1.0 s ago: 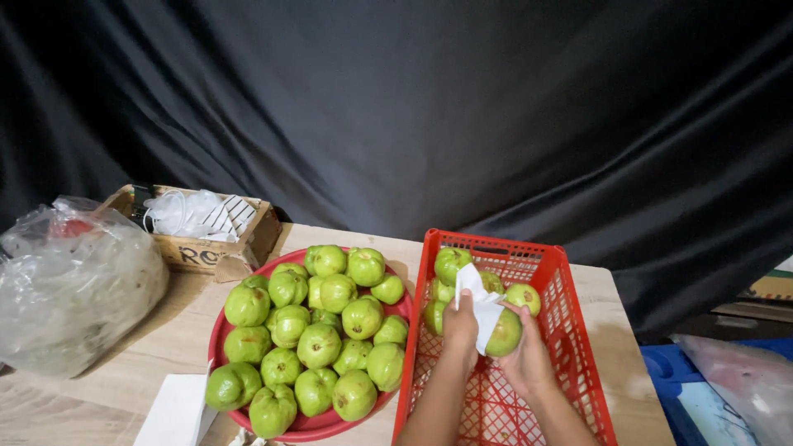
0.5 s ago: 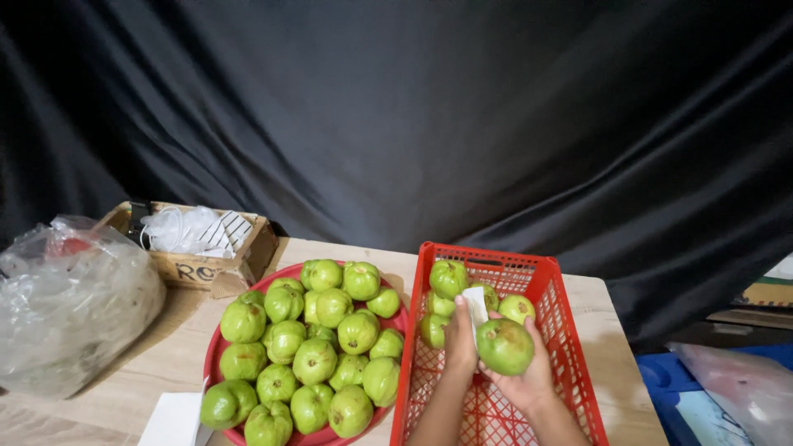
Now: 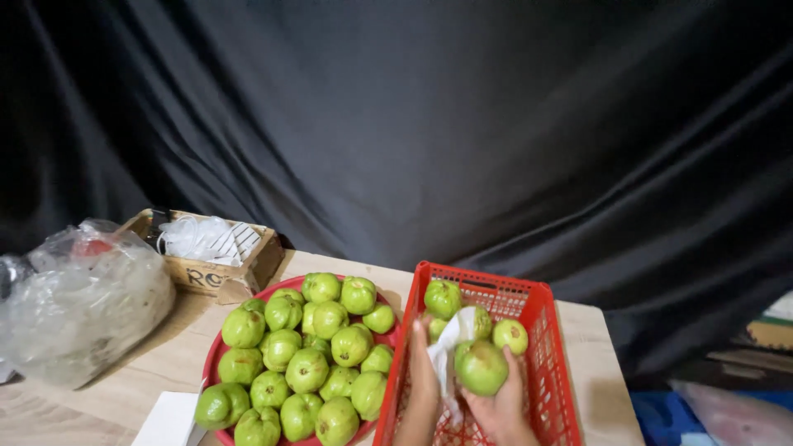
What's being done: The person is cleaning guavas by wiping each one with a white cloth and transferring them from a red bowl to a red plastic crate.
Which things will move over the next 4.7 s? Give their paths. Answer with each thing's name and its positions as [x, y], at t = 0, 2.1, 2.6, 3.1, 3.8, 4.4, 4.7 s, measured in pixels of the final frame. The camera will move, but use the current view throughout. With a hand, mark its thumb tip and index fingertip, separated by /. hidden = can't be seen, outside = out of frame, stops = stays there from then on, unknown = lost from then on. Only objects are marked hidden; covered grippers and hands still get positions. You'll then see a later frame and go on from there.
white cloth: [449, 349] hidden hidden [515, 378] [513, 358] [504, 327] [459, 346]
green guava with brown blemish: [481, 367] [106, 287] [117, 294] [108, 286] stops
green guava: [358, 295] [358, 295] [358, 295] [358, 295] [383, 275] [485, 343] [461, 361]
left hand: [414, 325]/[438, 317] [116, 283]/[85, 286] [127, 297]/[102, 300] [253, 288]/[249, 296] [393, 294]/[370, 251] [476, 327]/[490, 321] [454, 341]/[461, 341]

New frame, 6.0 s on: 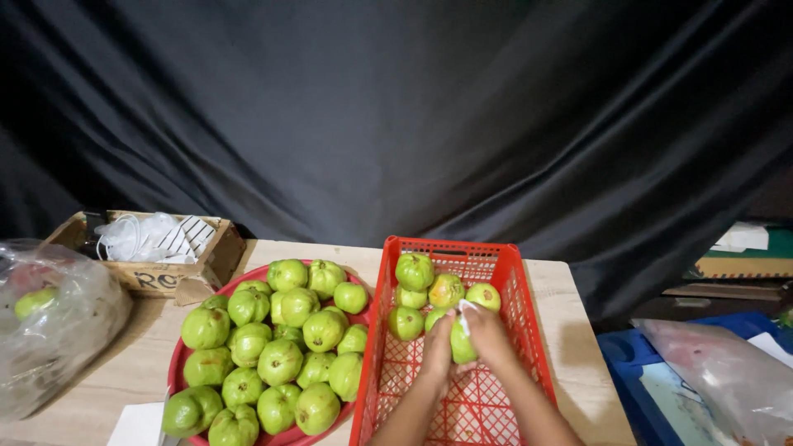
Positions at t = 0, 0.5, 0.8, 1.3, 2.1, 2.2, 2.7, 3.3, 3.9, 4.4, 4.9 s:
white cloth: [466, 316] [437, 334] [481, 326] [440, 335] [442, 327] [457, 321] [487, 314] [483, 312] [457, 322] [480, 315] [444, 332]
green guava: [462, 339] [444, 337] [465, 343] [442, 330] [438, 333] [445, 331] [469, 332] [471, 338] [456, 335] [471, 340] [449, 338]
left hand: [452, 312]/[465, 316] [427, 318]/[455, 323] [446, 313]/[472, 334] [422, 324]/[456, 328] [430, 325]/[461, 332] [427, 324]/[459, 332] [463, 314]/[476, 328] [464, 316]/[458, 318] [451, 316]/[457, 315] [447, 310]/[479, 335] [429, 305]/[454, 309]
right hand: [466, 308]/[455, 310] [442, 339]/[426, 317] [481, 313]/[470, 314] [443, 345]/[424, 323] [447, 341]/[430, 309] [458, 329]/[447, 305] [485, 318]/[475, 304] [481, 313]/[466, 310] [458, 329]/[447, 308] [480, 315]/[465, 315] [449, 343]/[439, 306]

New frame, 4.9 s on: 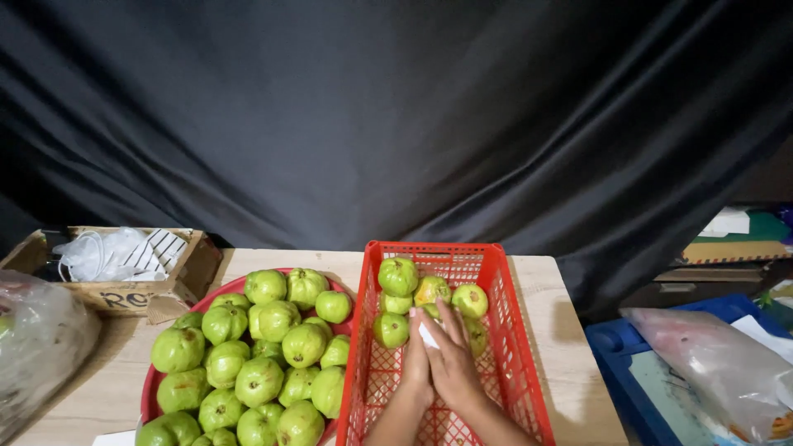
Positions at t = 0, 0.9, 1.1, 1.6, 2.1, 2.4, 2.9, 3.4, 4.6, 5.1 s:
white cloth: [429, 334] [427, 331] [453, 314] [429, 334] [478, 320] [456, 325] [472, 321] [441, 332] [475, 323] [474, 329]
green guava: [434, 341] [433, 337] [448, 334] [435, 339] [456, 334] [446, 333] [466, 349] [440, 344] [461, 347] [449, 332]
left hand: [411, 309]/[438, 310] [429, 320]/[445, 327] [442, 320]/[441, 322] [419, 318]/[448, 314] [440, 314]/[465, 339] [427, 312]/[426, 326] [465, 328]/[468, 323] [425, 316]/[446, 328] [458, 335]/[450, 323] [446, 318]/[442, 313]
right hand: [434, 345]/[423, 308] [437, 340]/[420, 307] [455, 318]/[441, 306] [470, 315]/[455, 303] [477, 314]/[466, 309] [456, 325]/[444, 307] [469, 317]/[453, 317] [443, 336]/[431, 312] [474, 316]/[453, 312] [477, 315]/[457, 317]

